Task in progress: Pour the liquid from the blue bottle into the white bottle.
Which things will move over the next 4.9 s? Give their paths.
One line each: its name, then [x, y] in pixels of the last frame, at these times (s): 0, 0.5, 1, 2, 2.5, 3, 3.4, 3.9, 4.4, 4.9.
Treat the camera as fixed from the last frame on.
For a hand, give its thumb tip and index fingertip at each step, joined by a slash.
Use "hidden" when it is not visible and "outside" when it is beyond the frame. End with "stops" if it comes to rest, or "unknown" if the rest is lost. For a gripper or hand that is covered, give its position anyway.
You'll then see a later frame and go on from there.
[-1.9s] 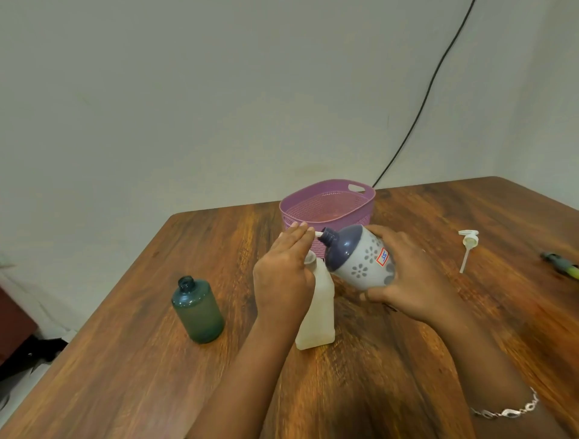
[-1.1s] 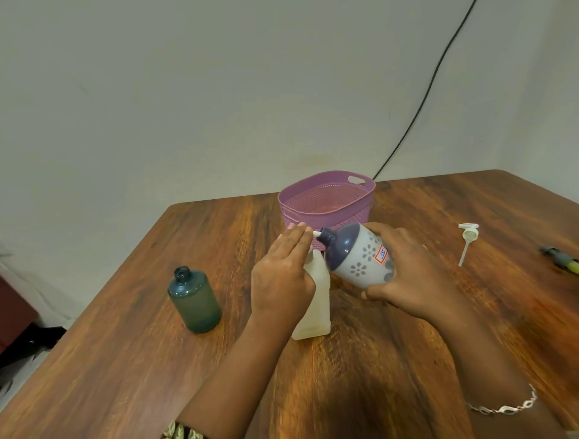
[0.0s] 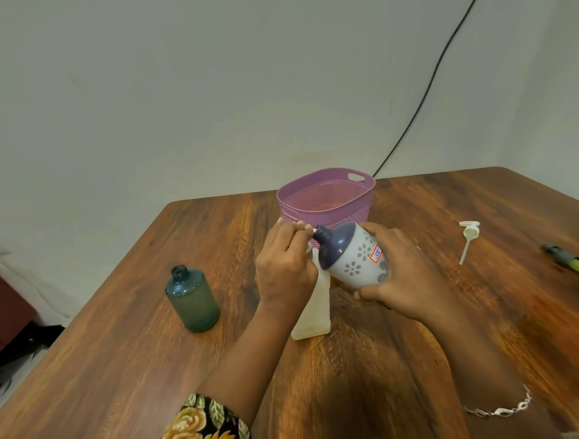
blue and white floral bottle: [353, 254] [353, 253] [353, 252] [354, 247] [356, 248] [355, 248] [356, 244] [355, 242] [356, 245] [359, 247]
left hand: [301, 243]/[305, 231] [299, 236]/[306, 226] [299, 236]/[307, 226] [303, 215]/[307, 217] [304, 211]/[308, 217] [302, 214]/[308, 222] [299, 210]/[307, 223] [299, 213]/[307, 221] [301, 217]/[305, 226] [300, 219]/[306, 229]
right hand: [350, 292]/[356, 220] [352, 291]/[355, 219] [351, 289]/[355, 218] [352, 287]/[354, 215] [355, 286]/[358, 215] [353, 283]/[358, 213] [354, 282]/[358, 210] [354, 280]/[358, 211] [356, 284]/[357, 212] [358, 284]/[361, 212]

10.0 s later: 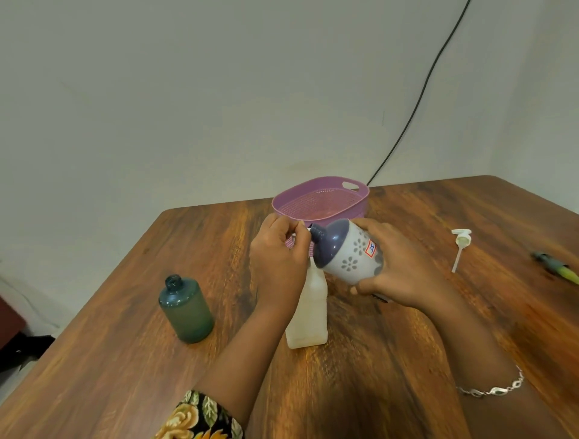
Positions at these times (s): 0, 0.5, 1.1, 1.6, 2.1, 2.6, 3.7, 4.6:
right hand: [348, 286]/[347, 219] [349, 287]/[347, 219] [352, 290]/[349, 222] [351, 289]/[349, 222] [350, 289]/[347, 221] [350, 295]/[345, 225] [354, 296]/[346, 230] [352, 297]/[343, 231]

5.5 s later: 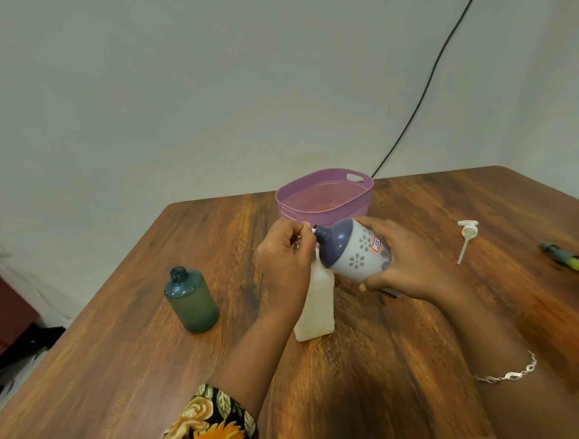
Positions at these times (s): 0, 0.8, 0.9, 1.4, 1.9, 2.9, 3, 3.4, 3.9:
left hand: [303, 225]/[309, 234] [296, 214]/[303, 218] [296, 217]/[304, 218] [293, 220]/[297, 217] [296, 224]/[304, 228] [298, 219]/[306, 224] [298, 218]/[305, 224] [299, 218]/[305, 222] [298, 218]/[300, 227]

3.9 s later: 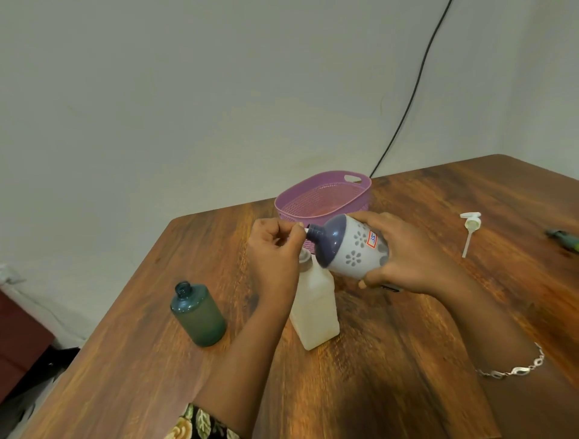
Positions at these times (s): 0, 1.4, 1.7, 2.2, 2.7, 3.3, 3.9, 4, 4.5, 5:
left hand: [296, 226]/[299, 235] [296, 225]/[298, 239] [295, 231]/[297, 244] [296, 227]/[297, 242] [295, 227]/[297, 241] [294, 232]/[298, 244] [298, 233]/[301, 247] [297, 230]/[300, 243] stops

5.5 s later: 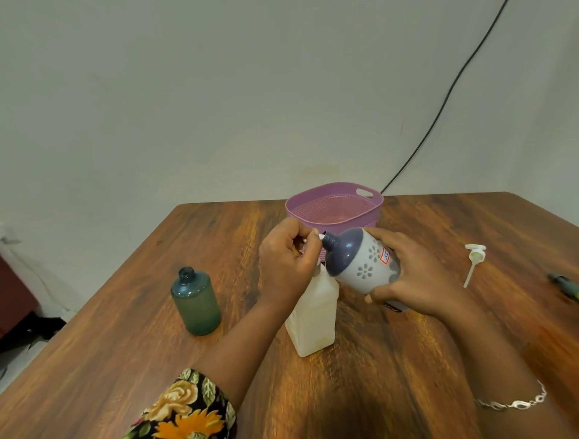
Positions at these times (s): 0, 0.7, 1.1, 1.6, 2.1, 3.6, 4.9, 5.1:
left hand: [311, 228]/[311, 241] [311, 238]/[312, 250] [311, 238]/[312, 251] [310, 238]/[315, 249] [308, 236]/[309, 250] [307, 233]/[308, 246] [310, 230]/[310, 246] [310, 237]/[308, 254]
right hand: [363, 298]/[358, 229] [364, 301]/[353, 235] [363, 299]/[354, 234] [364, 299]/[353, 233] [363, 297]/[351, 232] [361, 294]/[351, 230] [361, 282]/[357, 221] [362, 289]/[354, 228]

